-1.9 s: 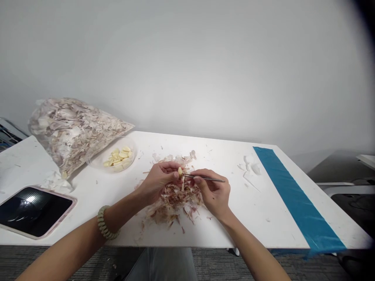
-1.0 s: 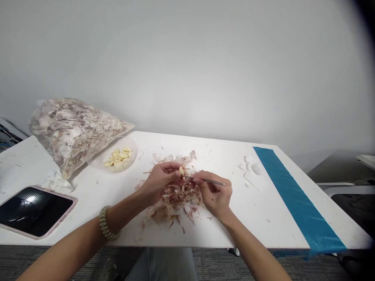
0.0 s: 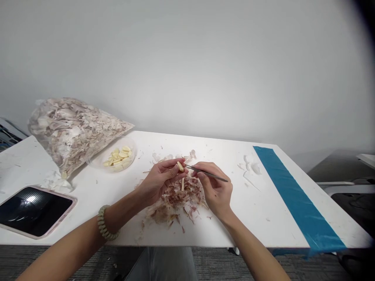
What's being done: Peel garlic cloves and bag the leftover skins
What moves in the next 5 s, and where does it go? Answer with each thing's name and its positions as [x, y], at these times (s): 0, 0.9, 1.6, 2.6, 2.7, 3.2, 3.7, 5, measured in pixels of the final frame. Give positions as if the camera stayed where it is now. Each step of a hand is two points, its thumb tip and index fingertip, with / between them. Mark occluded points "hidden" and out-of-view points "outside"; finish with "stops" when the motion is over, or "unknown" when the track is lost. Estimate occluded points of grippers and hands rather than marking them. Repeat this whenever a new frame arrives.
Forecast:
metal tweezers: [206, 173] [206, 177] [206, 179] [206, 178] [206, 178] [203, 181] stops
right hand: [199, 174]/[194, 168] [199, 178]/[194, 172] [199, 180]/[194, 176] [197, 180]/[195, 173] [197, 180]/[195, 173] [195, 181]/[192, 176] [191, 183]/[188, 180] [196, 182]/[190, 178]

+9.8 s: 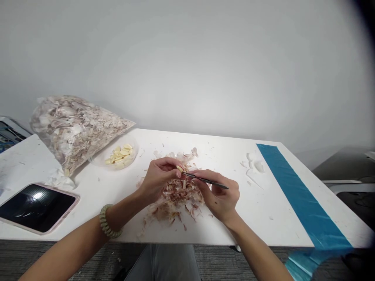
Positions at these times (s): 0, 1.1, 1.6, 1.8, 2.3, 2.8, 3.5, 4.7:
garlic clove: [180, 169] [179, 168] [180, 167] [180, 167] [185, 166] [186, 166] [186, 166] [184, 162]
metal tweezers: [206, 180] [206, 179] [205, 180] [206, 181] [211, 171] [211, 172] [211, 172] [207, 180]
left hand: [186, 173]/[181, 168] [185, 171]/[181, 167] [184, 170]/[180, 166] [184, 168]/[180, 166] [185, 167]/[186, 162] [186, 168]/[187, 164] [186, 169]/[188, 164] [184, 163]/[183, 159]
right hand: [196, 181]/[194, 175] [195, 180]/[194, 173] [195, 180]/[194, 175] [196, 181]/[194, 176] [202, 174]/[201, 165] [201, 174]/[200, 167] [202, 174]/[201, 167] [196, 180]/[194, 176]

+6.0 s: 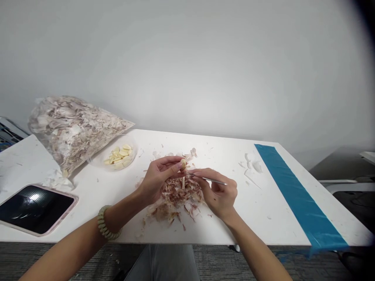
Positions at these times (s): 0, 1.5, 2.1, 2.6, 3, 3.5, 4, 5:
metal tweezers: [207, 179] [208, 178] [209, 173] [208, 174] [208, 176] [208, 171] [206, 176] [205, 178]
right hand: [198, 179]/[194, 174] [198, 179]/[197, 173] [200, 175]/[199, 168] [199, 176]/[196, 169] [199, 176]/[196, 172] [199, 173]/[197, 168] [199, 177]/[193, 175] [198, 178]/[191, 174]

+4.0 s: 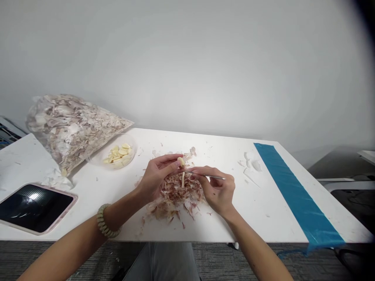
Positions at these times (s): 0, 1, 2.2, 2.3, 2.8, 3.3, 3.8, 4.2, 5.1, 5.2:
right hand: [198, 176]/[192, 173] [197, 176]/[190, 172] [198, 175]/[195, 169] [198, 175]/[195, 169] [198, 176]/[195, 171] [198, 175]/[194, 170] [199, 177]/[193, 174] [197, 177]/[191, 174] [199, 178]/[198, 169] [200, 177]/[199, 168]

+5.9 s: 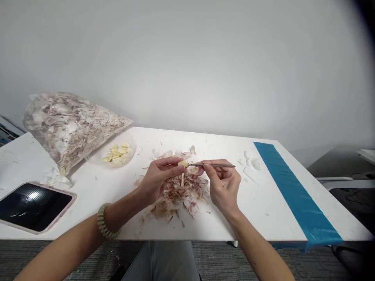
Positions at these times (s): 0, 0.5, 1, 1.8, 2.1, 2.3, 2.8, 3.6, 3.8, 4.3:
metal tweezers: [212, 165] [211, 168] [209, 167] [204, 165] [204, 166] [206, 164] [206, 165] [209, 170] [209, 171] [210, 176]
right hand: [205, 165]/[204, 163] [201, 171]/[201, 165] [201, 170]/[199, 162] [197, 169]/[195, 165] [198, 168]/[195, 163] [200, 166]/[197, 162] [199, 165]/[197, 160] [201, 172]/[199, 165] [202, 173]/[200, 165] [201, 177]/[198, 168]

